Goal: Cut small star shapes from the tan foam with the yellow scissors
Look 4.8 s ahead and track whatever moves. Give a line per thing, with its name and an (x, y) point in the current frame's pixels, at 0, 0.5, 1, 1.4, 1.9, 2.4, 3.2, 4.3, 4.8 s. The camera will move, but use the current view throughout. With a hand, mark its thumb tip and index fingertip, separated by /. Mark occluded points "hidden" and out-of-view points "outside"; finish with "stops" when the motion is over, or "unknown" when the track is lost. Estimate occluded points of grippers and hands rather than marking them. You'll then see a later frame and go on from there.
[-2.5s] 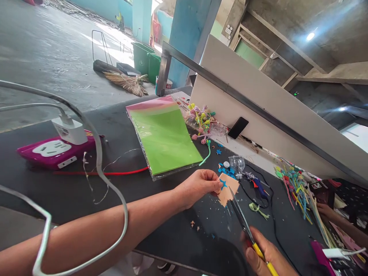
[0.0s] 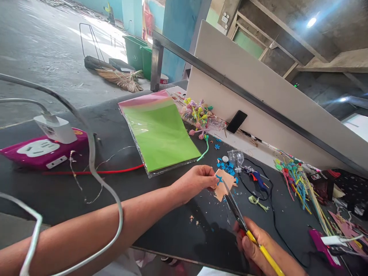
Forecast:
yellow-handled scissors: (246, 229) (246, 229) (247, 229) (247, 229) (246, 229) (246, 230) (244, 231) (250, 221) (235, 221)
tan foam piece: (223, 184) (224, 186) (224, 187) (224, 187) (224, 189) (223, 189) (221, 189) (216, 169) (217, 163)
small blue star template: (220, 179) (220, 181) (220, 182) (221, 183) (220, 184) (220, 184) (219, 184) (213, 166) (213, 162)
left hand: (223, 180)/(215, 183) (223, 182)/(215, 184) (223, 183)/(216, 185) (223, 183)/(216, 185) (223, 185)/(216, 187) (222, 186)/(216, 187) (221, 186)/(215, 188) (215, 167)/(210, 172) (213, 163)/(212, 167)

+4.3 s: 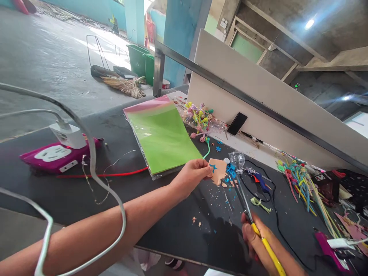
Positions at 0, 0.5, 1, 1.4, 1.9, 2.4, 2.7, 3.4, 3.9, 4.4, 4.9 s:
yellow-handled scissors: (252, 222) (237, 222) (235, 216) (228, 206) (223, 199) (259, 231) (246, 224) (246, 222) (242, 219) (239, 216) (239, 217)
tan foam piece: (217, 170) (218, 165) (218, 165) (220, 165) (217, 164) (220, 176) (225, 185) (224, 186) (224, 188) stops
small blue star template: (214, 168) (213, 164) (214, 164) (215, 164) (212, 163) (217, 171) (221, 181) (220, 182) stops
left hand: (216, 169)/(211, 174) (214, 165)/(214, 169) (215, 165)/(213, 170) (215, 165)/(213, 171) (212, 163)/(210, 169) (218, 173)/(213, 177) (223, 181)/(216, 185) (223, 182)/(216, 186) (222, 185)/(216, 188) stops
right hand: (243, 226)/(239, 225) (229, 221)/(227, 231) (226, 212)/(223, 220) (218, 204)/(218, 208) (214, 199)/(215, 200) (253, 241)/(249, 235) (238, 229)/(236, 227) (241, 227)/(235, 230) (238, 223)/(233, 228) (232, 219)/(230, 222) (232, 218)/(231, 225)

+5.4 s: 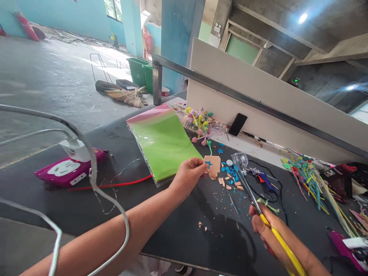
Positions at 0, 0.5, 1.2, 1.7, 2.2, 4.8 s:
yellow-handled scissors: (260, 214) (237, 212) (241, 210) (240, 218) (230, 205) (233, 207)
tan foam piece: (212, 166) (218, 166) (214, 162) (216, 165) (221, 169) (223, 177)
small blue star template: (209, 164) (213, 166) (209, 163) (213, 166) (217, 169) (220, 179)
left hand: (211, 165)/(209, 170) (214, 167)/(212, 172) (211, 165)/(210, 170) (214, 166)/(212, 172) (217, 170)/(215, 175) (221, 174)/(216, 180)
right hand: (249, 215)/(246, 219) (230, 212)/(228, 218) (232, 213)/(233, 206) (232, 221)/(231, 223) (221, 205)/(220, 207) (225, 207)/(223, 209)

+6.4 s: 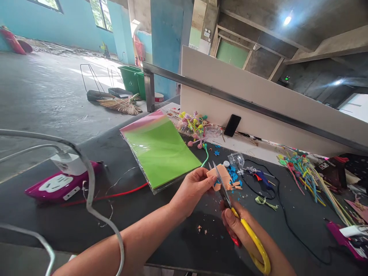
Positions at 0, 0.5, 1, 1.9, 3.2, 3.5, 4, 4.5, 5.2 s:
yellow-handled scissors: (231, 207) (237, 213) (248, 179) (243, 186) (243, 189) (242, 188) (241, 189) stops
tan foam piece: (220, 177) (215, 171) (224, 185) (227, 193) (226, 196) stops
small blue star template: (217, 181) (211, 174) (219, 186) (224, 189) (222, 193) stops
left hand: (217, 176)/(214, 183) (211, 169)/(208, 176) (220, 180)/(216, 184) (224, 190)/(220, 192) (223, 194)/(223, 196) (224, 193)/(224, 196) (225, 195)/(224, 199) (221, 185)/(223, 195) (224, 192)/(222, 195)
right hand: (226, 208)/(221, 212) (232, 218)/(225, 211) (240, 179)/(236, 172) (230, 188)/(228, 179) (229, 194)/(228, 183) (230, 192)/(228, 182) (228, 194)/(227, 184) stops

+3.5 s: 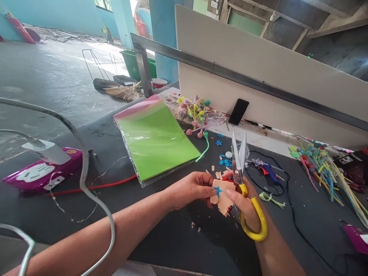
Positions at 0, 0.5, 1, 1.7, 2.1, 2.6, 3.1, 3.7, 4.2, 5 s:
left hand: (220, 192)/(220, 195) (221, 195)/(219, 198) (216, 182)/(218, 194) (220, 190)/(218, 193) (220, 188)/(215, 192) (220, 185)/(215, 190) (222, 190)/(215, 194) (223, 189)/(213, 192) (222, 189)/(215, 193) (221, 202)/(220, 198)
right hand: (227, 191)/(226, 178) (224, 193)/(224, 180) (223, 194)/(225, 180) (222, 193)/(223, 181) (223, 195)/(223, 182) (223, 197)/(222, 181) (225, 190)/(227, 178) (224, 189)/(226, 178) (220, 195)/(225, 179) (223, 192)/(227, 177)

